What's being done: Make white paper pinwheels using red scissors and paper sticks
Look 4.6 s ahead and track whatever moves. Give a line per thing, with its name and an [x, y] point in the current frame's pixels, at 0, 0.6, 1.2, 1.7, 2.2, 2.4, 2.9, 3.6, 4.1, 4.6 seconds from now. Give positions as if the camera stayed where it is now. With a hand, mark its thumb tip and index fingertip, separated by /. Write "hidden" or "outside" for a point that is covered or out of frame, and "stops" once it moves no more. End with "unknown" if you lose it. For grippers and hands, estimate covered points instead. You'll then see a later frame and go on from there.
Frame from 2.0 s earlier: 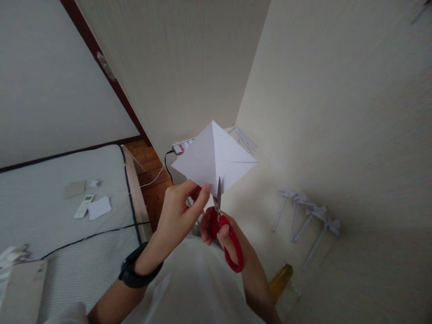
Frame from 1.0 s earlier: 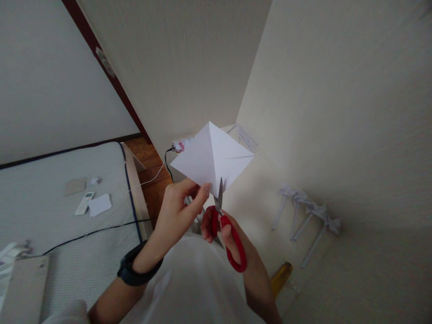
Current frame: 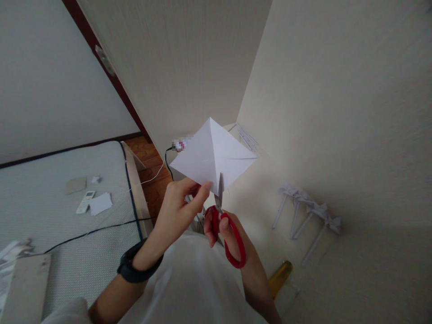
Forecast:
creased white paper square: [213, 157] [213, 156] [211, 157] [210, 159] [210, 159] [210, 159] [209, 159] [210, 160] [211, 163] [216, 169]
left hand: [209, 184]/[200, 208] [210, 184]/[201, 206] [208, 184]/[200, 207] [206, 185]/[198, 209] [206, 184]/[199, 207] [206, 184]/[199, 207] [206, 185]/[198, 209] [206, 186]/[199, 209] [205, 189]/[196, 213] [208, 195]/[200, 221]
right hand: [218, 215]/[205, 235] [221, 210]/[207, 237] [221, 216]/[208, 239] [218, 222]/[204, 240] [218, 219]/[207, 241] [217, 218]/[205, 238] [217, 221]/[204, 236] [220, 233]/[202, 232] [208, 250]/[203, 230] [212, 247]/[200, 230]

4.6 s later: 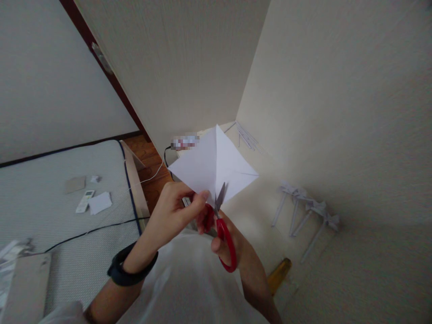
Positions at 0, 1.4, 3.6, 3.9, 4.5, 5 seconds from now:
creased white paper square: [215, 167] [223, 171] [221, 169] [219, 169] [213, 171] [216, 175]
left hand: [207, 193]/[199, 219] [215, 194]/[207, 226] [214, 195]/[206, 221] [213, 196]/[206, 219] [210, 187]/[205, 197] [210, 189]/[208, 196]
right hand: [211, 246]/[199, 229] [223, 214]/[206, 231] unknown

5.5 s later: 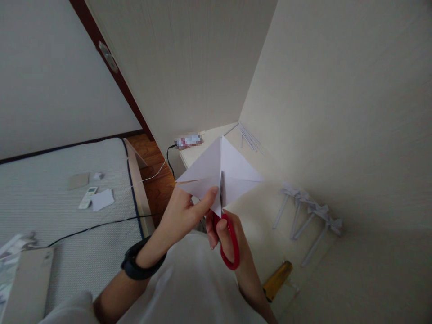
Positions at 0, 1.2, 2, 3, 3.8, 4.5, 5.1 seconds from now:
creased white paper square: [220, 176] [211, 173] [216, 191] [214, 199] [224, 227] [229, 244] [229, 244]
red-handled scissors: [222, 213] [219, 216] [244, 212] [256, 217] stops
left hand: [213, 188]/[211, 196] [207, 177]/[206, 181] [214, 187]/[207, 183] [218, 198]/[213, 196] [231, 216]/[232, 213] [237, 219]/[237, 226] [234, 222]/[236, 234]
right hand: [221, 218]/[210, 235] [213, 220]/[208, 234] [243, 211]/[246, 207] [244, 190]/[236, 194] [236, 210]/[234, 212] [239, 216]/[237, 222] [240, 227]/[235, 228]

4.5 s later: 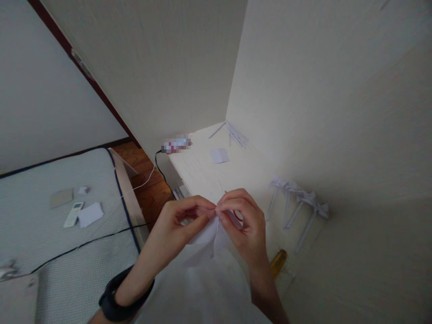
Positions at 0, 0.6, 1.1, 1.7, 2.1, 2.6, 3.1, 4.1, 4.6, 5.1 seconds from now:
creased white paper square: [210, 237] [209, 236] [208, 236] [210, 229] [212, 222] [208, 223] [214, 239] [217, 242] [216, 249] [210, 245]
left hand: [217, 213]/[218, 219] [214, 215]/[216, 226] [215, 217]/[216, 222] [211, 217]/[214, 222] [209, 212]/[212, 214] [205, 211]/[209, 214] [215, 222]/[212, 230] [217, 229]/[219, 234] [219, 231]/[223, 233] [220, 227]/[221, 227]
right hand: [219, 209]/[216, 214] [220, 219]/[213, 220] [220, 217]/[211, 214] [215, 212]/[215, 214] [217, 210]/[216, 211] [217, 210]/[216, 215] [220, 217]/[223, 220] [219, 232]/[219, 230] [220, 229]/[221, 231] [218, 216]/[220, 225]

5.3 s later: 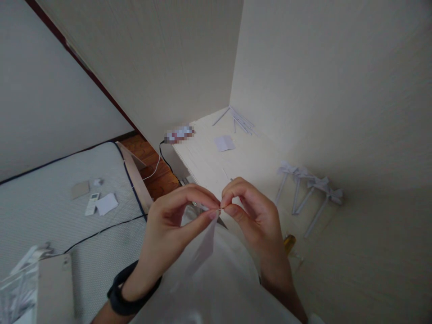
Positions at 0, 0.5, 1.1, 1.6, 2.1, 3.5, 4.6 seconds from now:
creased white paper square: [205, 239] [190, 237] [185, 230] [176, 235] [174, 245] [179, 239] [207, 207]
red-handled scissors: [232, 180] [232, 180] [239, 187] [233, 165] [223, 197] [217, 205] [230, 198]
left hand: [222, 208]/[220, 214] [211, 199]/[212, 204] [201, 194]/[204, 200] [197, 195]/[196, 202] [199, 200]/[200, 205] [199, 199]/[197, 206] [205, 198]/[202, 197]
right hand: [222, 203]/[222, 212] [249, 190]/[251, 188] [242, 193]/[246, 189] [240, 176]/[246, 174] [209, 206]/[224, 188] [212, 209]/[222, 197] [200, 217]/[224, 193]

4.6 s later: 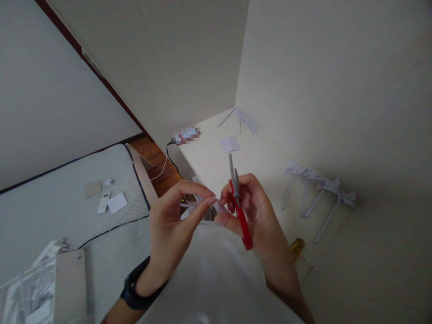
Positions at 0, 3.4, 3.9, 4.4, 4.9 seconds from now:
creased white paper square: [216, 208] [223, 195] [217, 213] [222, 224] [218, 220]
red-handled scissors: [238, 200] [260, 180] [245, 188] [255, 180] [250, 190]
right hand: [209, 218]/[233, 194] [240, 185]/[258, 177] [229, 200]/[245, 185] [231, 189]/[244, 179] [228, 193]/[245, 183]

